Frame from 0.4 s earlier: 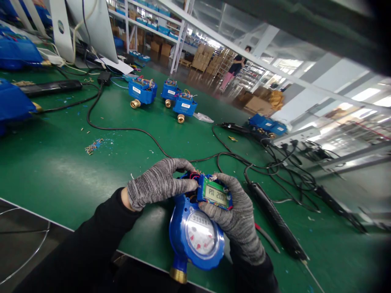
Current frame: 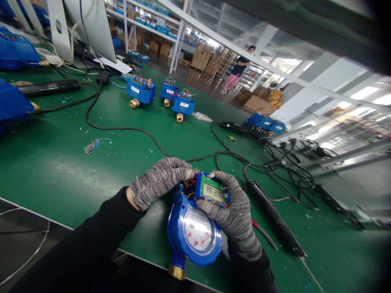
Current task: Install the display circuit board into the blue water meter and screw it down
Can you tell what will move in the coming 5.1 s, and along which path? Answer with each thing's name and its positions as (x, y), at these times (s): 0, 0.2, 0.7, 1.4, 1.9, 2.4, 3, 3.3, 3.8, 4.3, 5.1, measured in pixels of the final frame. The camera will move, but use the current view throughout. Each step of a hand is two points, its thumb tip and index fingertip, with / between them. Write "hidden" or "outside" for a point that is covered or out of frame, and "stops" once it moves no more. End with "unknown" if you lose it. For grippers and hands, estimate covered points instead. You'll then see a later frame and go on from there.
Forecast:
blue water meter: (192, 225) (193, 226) (195, 225) (195, 225) (194, 226) (194, 226) (193, 225) (195, 226) (198, 226) (201, 224) (209, 225)
left hand: (192, 173)/(195, 174) (192, 178)/(195, 179) (194, 178)/(193, 177) (188, 176)/(193, 166) (197, 193)/(195, 181) (192, 182)/(190, 184) (182, 167)/(176, 164) (182, 196)/(191, 184) (197, 204)/(207, 185) (196, 196)/(198, 170) (227, 202)/(216, 175)
right hand: (197, 200)/(212, 177) (197, 200)/(211, 177) (198, 202)/(212, 176) (198, 201)/(214, 177) (197, 201)/(213, 176) (197, 200)/(213, 177) (197, 199)/(211, 176) (197, 200)/(211, 176) (198, 200)/(212, 176) (198, 202)/(212, 175) (202, 207)/(216, 172)

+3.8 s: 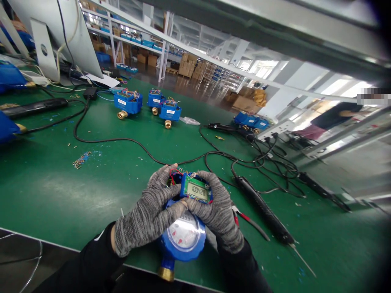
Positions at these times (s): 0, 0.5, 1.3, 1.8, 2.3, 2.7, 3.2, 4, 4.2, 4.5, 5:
blue water meter: (183, 225) (186, 222) (194, 222) (193, 223) (194, 221) (196, 221) (193, 220) (196, 218) (195, 219) (193, 221) (189, 218)
left hand: (181, 203)/(189, 185) (180, 197)/(180, 172) (209, 198)/(200, 175) (202, 204)/(197, 178) (195, 203)/(190, 176) (200, 202)/(193, 178) (190, 200)/(192, 177) (177, 206)/(198, 188) (178, 205)/(197, 193) (177, 212)/(197, 200) (176, 205)/(189, 191)
right hand: (182, 200)/(195, 176) (182, 202)/(196, 175) (186, 206)/(199, 172) (246, 196)/(244, 174) (209, 214)/(207, 202) (217, 205)/(217, 194) (216, 196)/(212, 180) (198, 195)/(199, 181) (196, 194)/(199, 179) (203, 190)/(199, 178) (188, 201)/(195, 178)

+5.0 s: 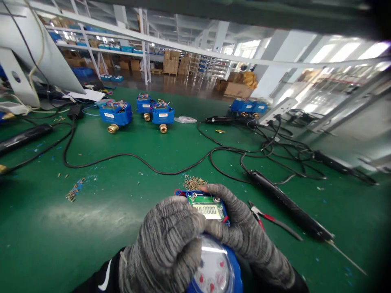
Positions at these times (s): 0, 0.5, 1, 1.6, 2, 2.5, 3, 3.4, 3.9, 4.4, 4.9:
blue water meter: (209, 251) (199, 245) (198, 245) (199, 243) (200, 243) (200, 244) (203, 249) (204, 252) (203, 250) (204, 254) (204, 255)
left hand: (189, 236)/(202, 218) (172, 196)/(173, 190) (174, 198)/(173, 189) (177, 199)/(180, 191) (173, 203)/(177, 197) (179, 214)/(184, 200) (190, 224)/(205, 210) (190, 225)/(204, 212) (188, 226)/(199, 212) (193, 225)/(203, 214) (193, 226)/(201, 212)
right hand: (202, 223)/(204, 191) (206, 222)/(205, 193) (207, 220)/(207, 192) (206, 223)/(206, 192) (207, 223)/(206, 192) (208, 221)/(207, 192) (213, 221)/(207, 191) (210, 225)/(207, 190) (217, 227)/(216, 223) (226, 235)/(218, 228) (226, 257)/(216, 232)

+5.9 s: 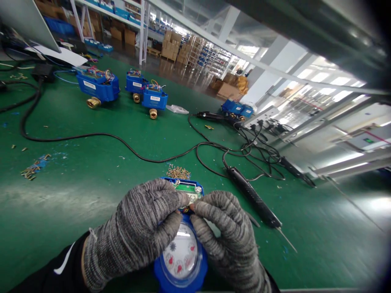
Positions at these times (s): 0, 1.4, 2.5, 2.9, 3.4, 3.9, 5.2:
display circuit board: (188, 196) (189, 196) (186, 191) (190, 195) (188, 193) (186, 192) (198, 196)
blue water meter: (181, 237) (183, 238) (179, 237) (182, 235) (180, 236) (181, 237) (198, 236)
black electric screwdriver: (254, 197) (254, 197) (254, 197) (254, 197) (254, 197) (254, 197) (313, 154)
left hand: (173, 209)/(184, 198) (176, 209)/(186, 199) (176, 206)/(186, 201) (177, 207)/(187, 201) (175, 209)/(187, 200) (177, 207)/(188, 200) (180, 221)/(208, 216)
right hand: (199, 216)/(195, 208) (203, 216)/(200, 209) (193, 207)/(192, 212) (203, 229)/(197, 219) (201, 223)/(194, 217) (190, 207)/(192, 211) (330, 136)/(312, 137)

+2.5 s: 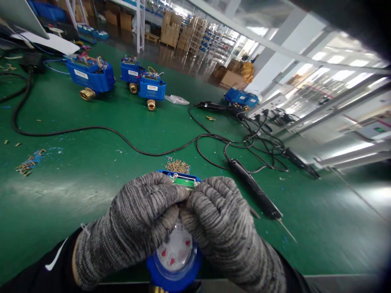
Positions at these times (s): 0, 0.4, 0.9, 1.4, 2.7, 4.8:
blue water meter: (176, 234) (179, 231) (177, 232) (178, 234) (189, 230) (183, 235)
black electric screwdriver: (255, 189) (255, 189) (255, 189) (255, 189) (341, 144) hidden
left hand: (173, 202)/(184, 196) (174, 203)/(185, 197) (172, 205)/(184, 196) (174, 203)/(185, 196) (176, 218)/(206, 213) (186, 211)/(192, 200)
right hand: (190, 204)/(190, 208) (201, 224)/(195, 215) (198, 220)/(191, 213) (188, 203)/(190, 207) (346, 123)/(324, 126) unknown

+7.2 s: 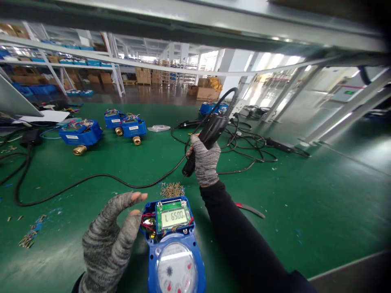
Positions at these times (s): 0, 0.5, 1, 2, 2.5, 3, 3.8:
blue water meter: (173, 252) (173, 252) (173, 252) (173, 252) (173, 252) (173, 252) (187, 245)
black electric screwdriver: (205, 142) (225, 135) (241, 131) (245, 131) (244, 131) (246, 129) (245, 148)
small screw: hidden hidden (172, 175) (171, 174) (171, 175) (171, 174) (169, 194)
left hand: (135, 210)/(135, 196) (142, 199)/(138, 188) (171, 180)/(173, 172) (169, 177)/(170, 176) (170, 178)/(171, 177) (164, 177)/(169, 171) (172, 231)/(182, 199)
right hand: (192, 134)/(197, 136) (210, 125)/(213, 129) (232, 115)/(227, 125) (235, 116)/(229, 126) (236, 116)/(230, 125) (234, 115)/(228, 129) (262, 105)/(249, 114)

